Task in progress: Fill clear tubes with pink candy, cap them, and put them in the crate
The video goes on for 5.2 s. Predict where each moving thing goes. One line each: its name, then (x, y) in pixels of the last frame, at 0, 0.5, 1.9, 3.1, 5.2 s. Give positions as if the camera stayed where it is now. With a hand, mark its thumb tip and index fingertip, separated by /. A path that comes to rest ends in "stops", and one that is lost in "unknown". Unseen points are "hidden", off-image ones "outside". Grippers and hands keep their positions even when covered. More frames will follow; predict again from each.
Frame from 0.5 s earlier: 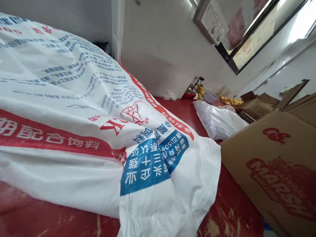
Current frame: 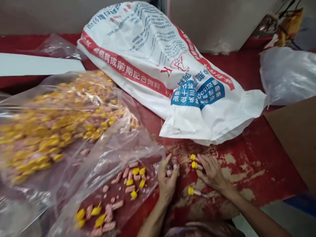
bunch of clear candy tubes with yellow caps: (197, 165) (197, 165) (197, 165) (197, 165) (189, 197)
left hand: (175, 166)/(171, 156) (187, 174)/(183, 162) (168, 201)/(165, 190) (177, 201)/(180, 192) (182, 208)/(186, 201)
right hand: (200, 168)/(198, 156) (200, 170)/(199, 159) (185, 184)/(184, 182) (186, 184)/(184, 187) unknown

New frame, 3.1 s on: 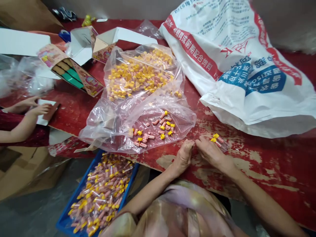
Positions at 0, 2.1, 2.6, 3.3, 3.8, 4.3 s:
bunch of clear candy tubes with yellow caps: (219, 142) (198, 159) (193, 147) (168, 151) (126, 169) (120, 177)
left hand: (190, 150)/(196, 143) (193, 155)/(198, 153) (197, 153)/(199, 150) (168, 159)/(168, 141) (116, 183)/(123, 160) (110, 184)/(116, 171)

